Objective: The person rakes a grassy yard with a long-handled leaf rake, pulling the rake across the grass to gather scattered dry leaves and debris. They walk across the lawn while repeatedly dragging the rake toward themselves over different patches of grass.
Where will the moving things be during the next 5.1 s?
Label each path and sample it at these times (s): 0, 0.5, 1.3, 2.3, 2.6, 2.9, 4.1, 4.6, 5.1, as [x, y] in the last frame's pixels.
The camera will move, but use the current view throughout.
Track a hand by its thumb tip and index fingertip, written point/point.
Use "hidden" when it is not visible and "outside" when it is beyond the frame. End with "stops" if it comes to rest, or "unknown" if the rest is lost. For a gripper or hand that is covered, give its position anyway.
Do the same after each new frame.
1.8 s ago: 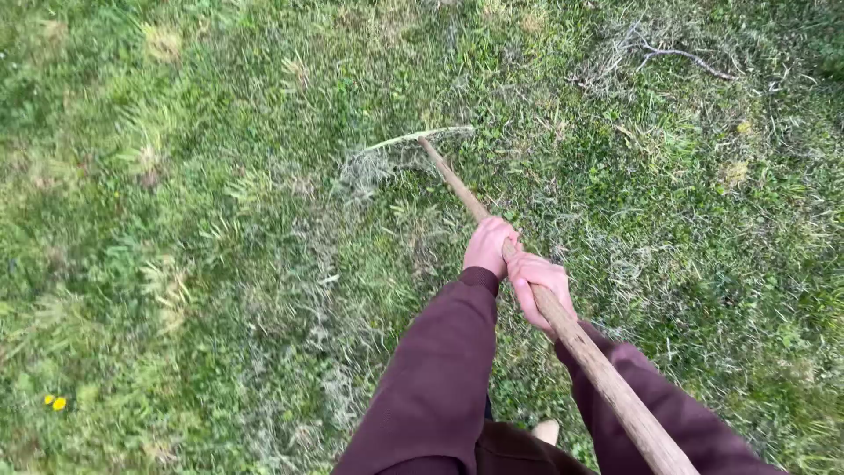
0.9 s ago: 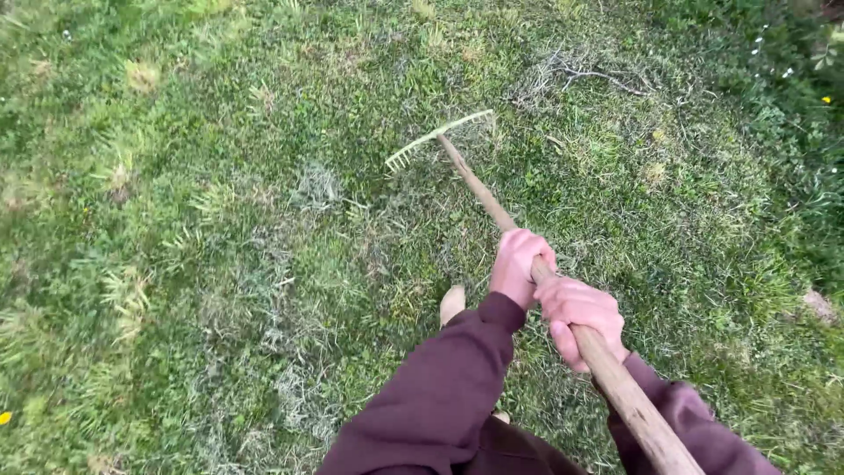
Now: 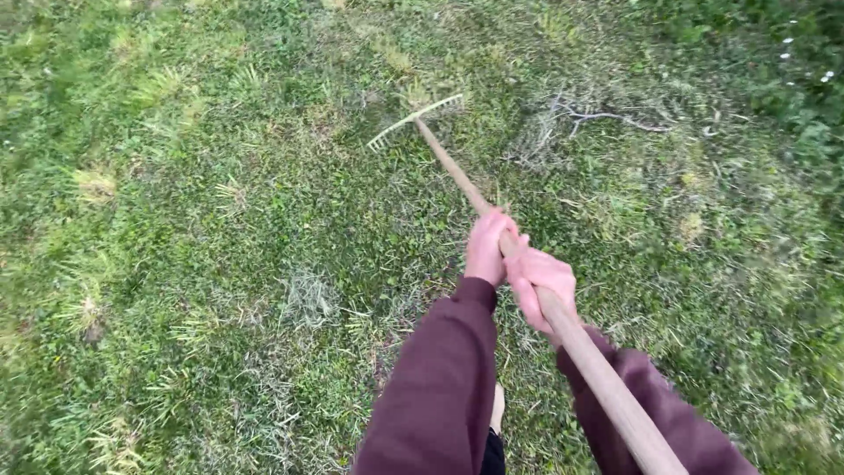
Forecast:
wooden-handled rake with green head: [481, 207] [493, 234] outside outside [280, 450] [288, 436] outside outside outside
left hand: [522, 238]/[514, 236] [529, 256]/[533, 262] outside outside [349, 405]/[347, 404] [359, 403]/[358, 404] outside outside outside
right hand: [514, 275]/[513, 294] [532, 307]/[526, 323] outside outside outside outside outside outside outside

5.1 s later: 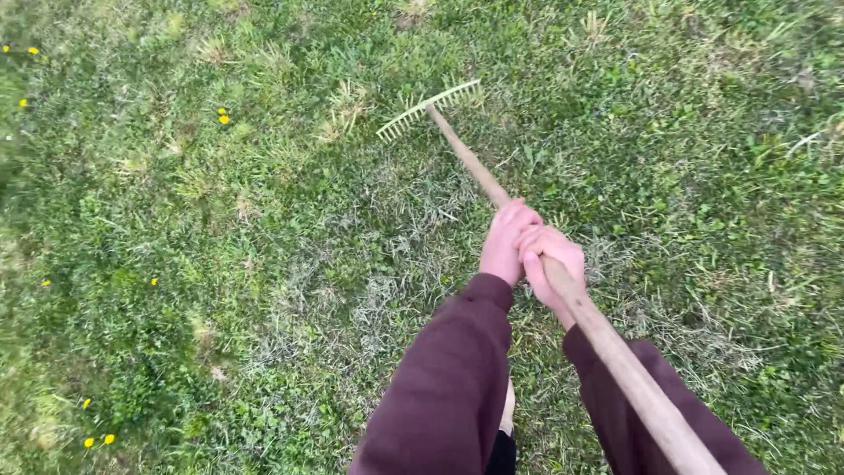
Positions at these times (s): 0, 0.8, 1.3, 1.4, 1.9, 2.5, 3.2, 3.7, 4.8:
wooden-handled rake with green head: [500, 198] [523, 436] outside outside [410, 465] [339, 257] [383, 455] outside [276, 212]
left hand: [541, 232]/[537, 228] [568, 436]/[562, 437] outside outside [496, 462]/[484, 472] [394, 280]/[392, 279] [450, 455]/outside outside [320, 209]/[334, 207]
right hand: [524, 246]/[524, 264] outside outside outside outside [343, 324]/[351, 337] outside outside [443, 80]/[448, 64]

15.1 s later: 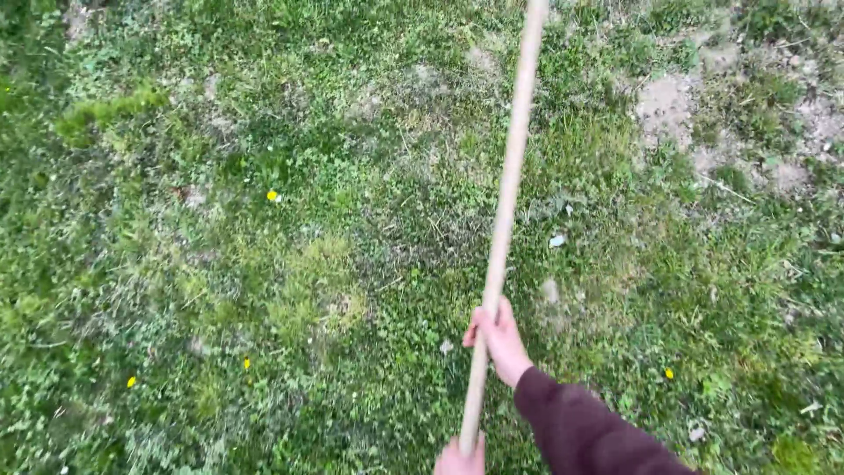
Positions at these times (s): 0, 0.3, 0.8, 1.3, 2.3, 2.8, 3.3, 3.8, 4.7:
wooden-handled rake with green head: [501, 237] [444, 225] [437, 231] [413, 236] [444, 263] [524, 191] [559, 181] [644, 263] [498, 139]
right hand: [479, 307]/[482, 295] [442, 275]/[453, 253] [430, 292]/[441, 266] [402, 315]/[396, 309] [469, 318]/[471, 349] [572, 227]/[554, 263] [580, 202]/[581, 226] [718, 343]/[709, 367] [525, 164]/[520, 187]

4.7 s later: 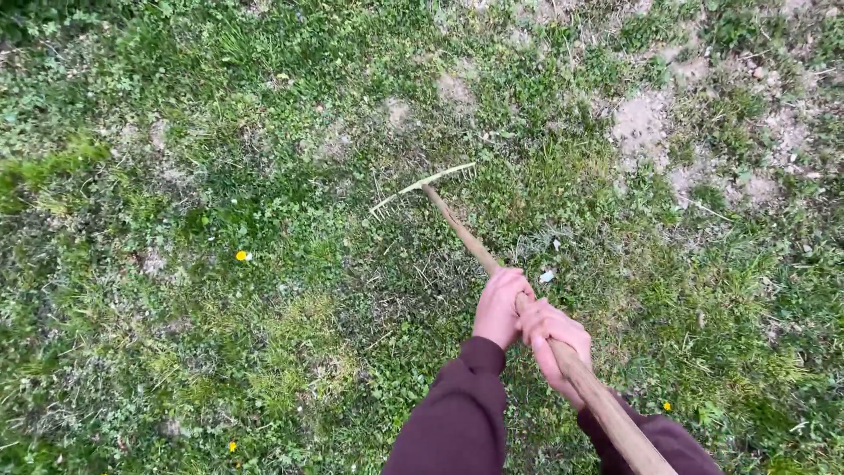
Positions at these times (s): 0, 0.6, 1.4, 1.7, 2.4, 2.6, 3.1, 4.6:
wooden-handled rake with green head: [491, 265] [532, 385] outside outside [174, 234] [211, 246] [221, 318] outside
left hand: [534, 299]/[531, 303] [580, 405]/[565, 416] outside outside [271, 252]/[257, 237] [274, 274]/[262, 256] [297, 324]/[290, 322] outside
right hand: [531, 328]/[527, 351] outside outside outside [202, 293]/[220, 304] [242, 278]/[250, 291] [249, 387]/[257, 403] outside

